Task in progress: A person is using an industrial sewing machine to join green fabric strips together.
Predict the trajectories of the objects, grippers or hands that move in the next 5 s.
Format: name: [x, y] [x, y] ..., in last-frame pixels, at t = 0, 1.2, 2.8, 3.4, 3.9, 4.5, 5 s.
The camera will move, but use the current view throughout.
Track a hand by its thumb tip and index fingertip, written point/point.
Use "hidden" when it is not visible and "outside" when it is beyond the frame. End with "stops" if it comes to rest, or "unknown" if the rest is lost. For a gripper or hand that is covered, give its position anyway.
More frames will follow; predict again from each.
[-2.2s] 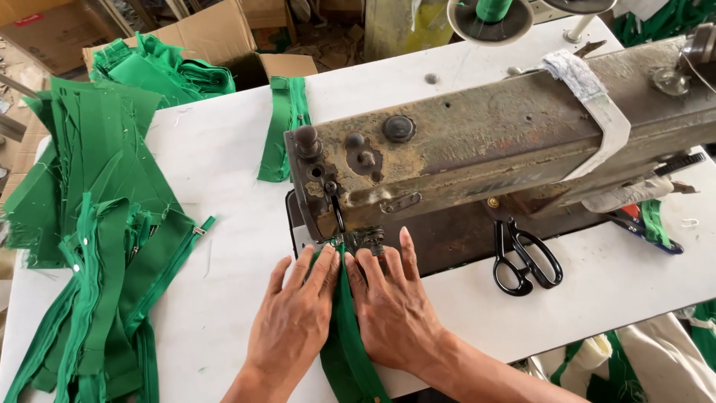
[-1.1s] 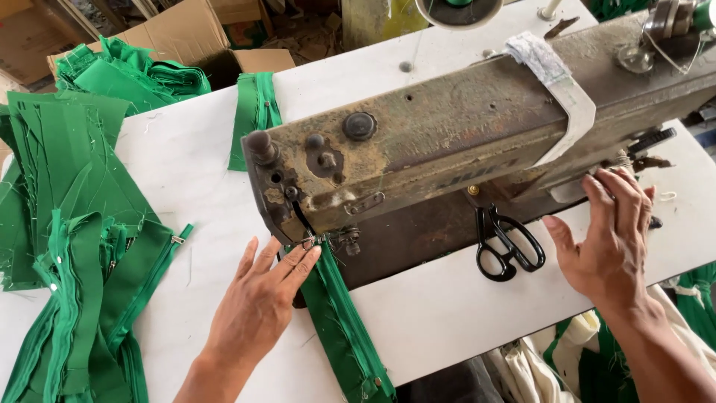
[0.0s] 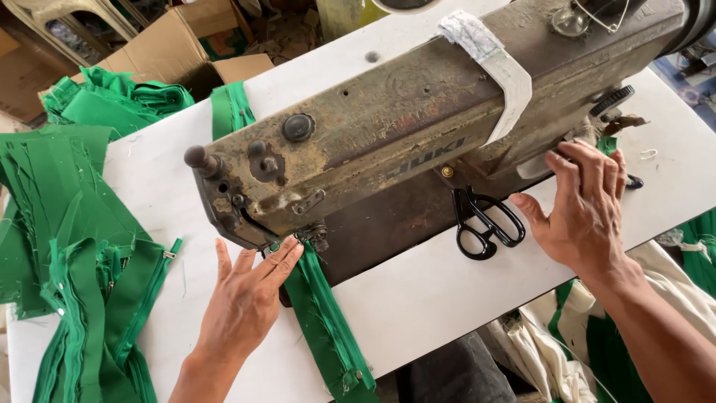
green fabric strip with zipper: [327, 325] [316, 323] [317, 313] [314, 318] [313, 294] [317, 284] [315, 275]
left hand: [260, 277]/[295, 242] [330, 389]/[327, 396] [307, 291]/[294, 253] [311, 281]/[294, 240] [296, 255]/[288, 242] [304, 277]/[299, 246] [299, 260]/[295, 238]
right hand: [512, 195]/[552, 153] [373, 390]/[349, 349] [353, 364]/[346, 360] [343, 381]/[345, 380] [340, 348]/[347, 350] [347, 332]/[343, 332] [342, 316]/[345, 320]

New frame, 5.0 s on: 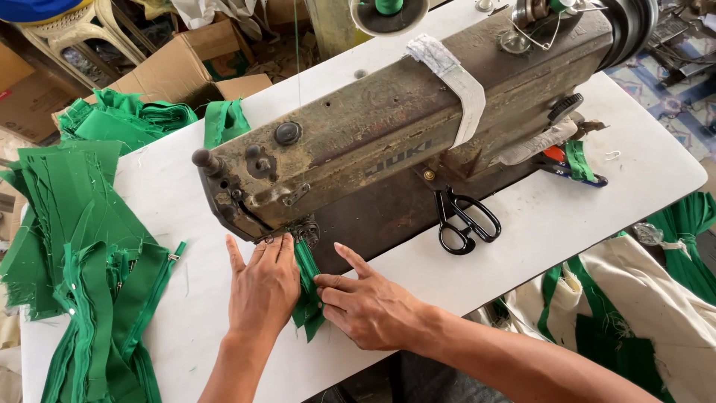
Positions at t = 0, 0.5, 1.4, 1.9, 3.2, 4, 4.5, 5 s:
green fabric strip with zipper: [304, 269] [296, 260] [272, 247] [263, 240] [260, 228] [267, 228] [266, 226] [260, 216]
left hand: [290, 257]/[286, 237] [279, 248]/[275, 261] [295, 281]/[296, 276] [298, 278]/[298, 270] [291, 270]/[281, 276] [293, 274]/[276, 286] [292, 272]/[277, 282] [291, 260]/[285, 253]
right hand: [328, 304]/[331, 309] [318, 282]/[320, 284] [307, 286]/[307, 281] [308, 286]/[308, 283] [313, 263]/[304, 260] [545, 168]/[549, 151] unknown

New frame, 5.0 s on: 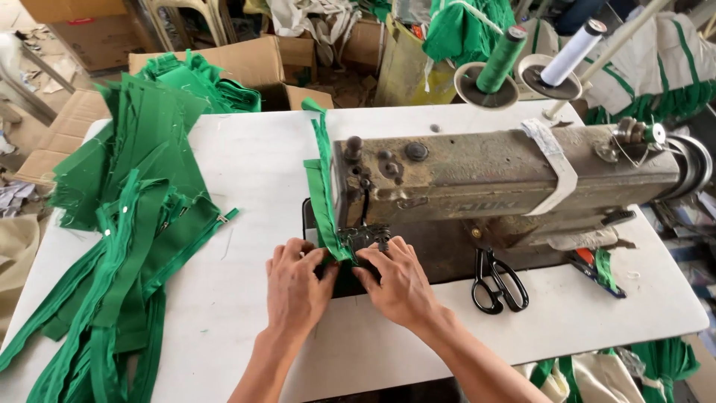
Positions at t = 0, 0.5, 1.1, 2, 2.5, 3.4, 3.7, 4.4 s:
green fabric strip with zipper: [324, 213] [321, 210] [320, 207] [318, 213] [318, 215] [318, 221] [327, 244] [322, 228]
left hand: [337, 262]/[329, 255] [343, 260]/[339, 258] [349, 254]/[340, 257] [331, 254]/[332, 265] [336, 266]/[327, 288] [336, 269]/[321, 291] [338, 267]/[330, 283] [341, 262]/[338, 265]
right hand: [356, 271]/[359, 254] [356, 255]/[355, 260] [354, 250]/[356, 263] [352, 260]/[351, 260] [350, 266]/[349, 259] [352, 259]/[353, 256] [354, 258]/[353, 256] [369, 247]/[390, 259]

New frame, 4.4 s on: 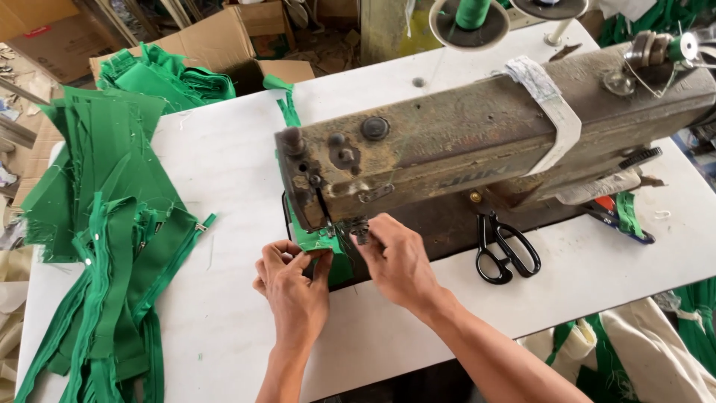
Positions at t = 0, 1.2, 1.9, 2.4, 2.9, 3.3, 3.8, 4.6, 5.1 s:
green fabric strip with zipper: [302, 224] [299, 204] stops
right hand: [354, 239]/[379, 248] [344, 244]/[343, 245] [345, 240]/[345, 241] [336, 257]/[339, 245] [336, 239]/[350, 254] [342, 246]/[343, 240] [348, 256]/[341, 240] [342, 252]/[339, 241] [349, 250]/[341, 246]

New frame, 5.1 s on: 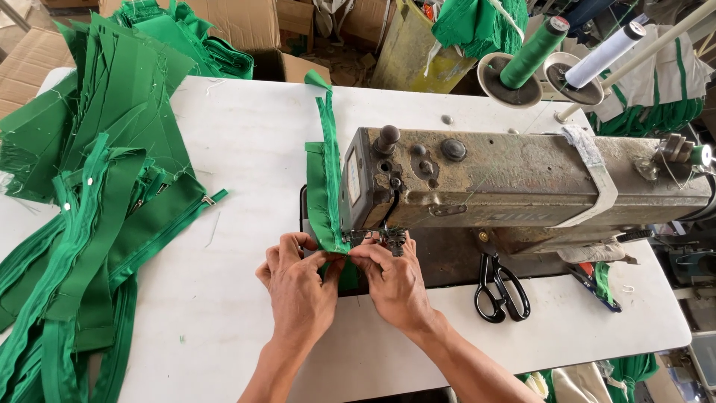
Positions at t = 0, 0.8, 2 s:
left hand: [340, 262]/[341, 264] [336, 262]/[321, 275] [307, 243]/[312, 244]
right hand: [360, 258]/[351, 253] [375, 260]/[352, 255] [358, 261]/[345, 262]

